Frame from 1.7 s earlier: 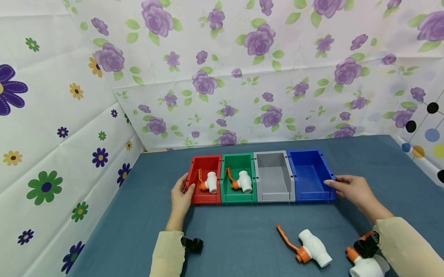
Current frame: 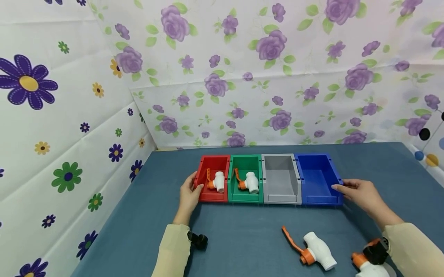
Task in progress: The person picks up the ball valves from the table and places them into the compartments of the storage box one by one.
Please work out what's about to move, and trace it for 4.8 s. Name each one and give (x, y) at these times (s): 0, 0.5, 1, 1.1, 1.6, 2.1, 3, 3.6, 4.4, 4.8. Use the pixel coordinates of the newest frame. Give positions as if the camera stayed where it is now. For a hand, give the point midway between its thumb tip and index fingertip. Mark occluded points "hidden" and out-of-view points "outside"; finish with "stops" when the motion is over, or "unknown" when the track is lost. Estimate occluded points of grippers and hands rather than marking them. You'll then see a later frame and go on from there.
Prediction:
right hand: (331, 182) (333, 180) (334, 181) (333, 182) (332, 185) (336, 184) (323, 204) (317, 222) (310, 239) (311, 246)

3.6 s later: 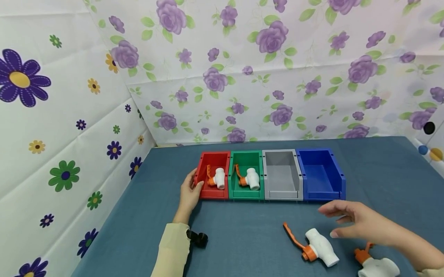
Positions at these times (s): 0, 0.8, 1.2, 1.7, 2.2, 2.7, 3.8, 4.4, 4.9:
white ball valve with orange handle: (318, 248) (318, 248) (318, 248) (318, 248) (318, 248) (318, 249) (316, 246) (316, 232) (315, 219)
right hand: (319, 219) (311, 236) (312, 243) (313, 246) (314, 247) (314, 248) (310, 247) (311, 233) (310, 219)

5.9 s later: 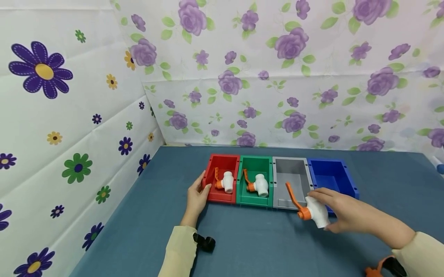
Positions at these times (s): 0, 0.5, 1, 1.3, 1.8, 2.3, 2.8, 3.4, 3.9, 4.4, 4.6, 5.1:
white ball valve with orange handle: (314, 212) (307, 202) (301, 193) (299, 190) (297, 187) (295, 185) (294, 186) (293, 188) stops
right hand: (310, 210) (304, 202) (299, 192) (297, 189) (294, 187) (292, 185) (291, 185) (290, 186) stops

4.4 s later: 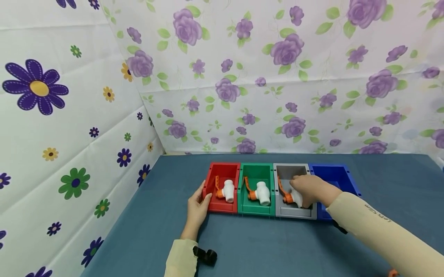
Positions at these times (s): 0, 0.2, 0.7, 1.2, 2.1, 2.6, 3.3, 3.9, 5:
right hand: (294, 195) (295, 196) (294, 195) (292, 194) (289, 192) (289, 192) (291, 199) (294, 205) (303, 219)

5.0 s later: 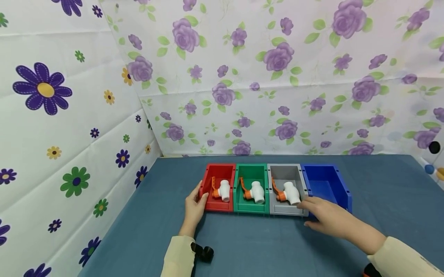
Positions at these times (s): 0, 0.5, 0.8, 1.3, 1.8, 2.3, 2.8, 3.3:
right hand: (295, 215) (303, 219) (306, 222) (316, 226) (324, 233) (336, 242) (344, 251) (351, 259)

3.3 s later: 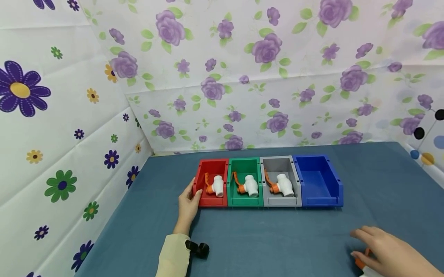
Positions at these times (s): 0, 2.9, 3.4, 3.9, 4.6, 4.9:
larger white ball valve with orange handle: (370, 270) hidden hidden hidden (359, 227) (345, 217)

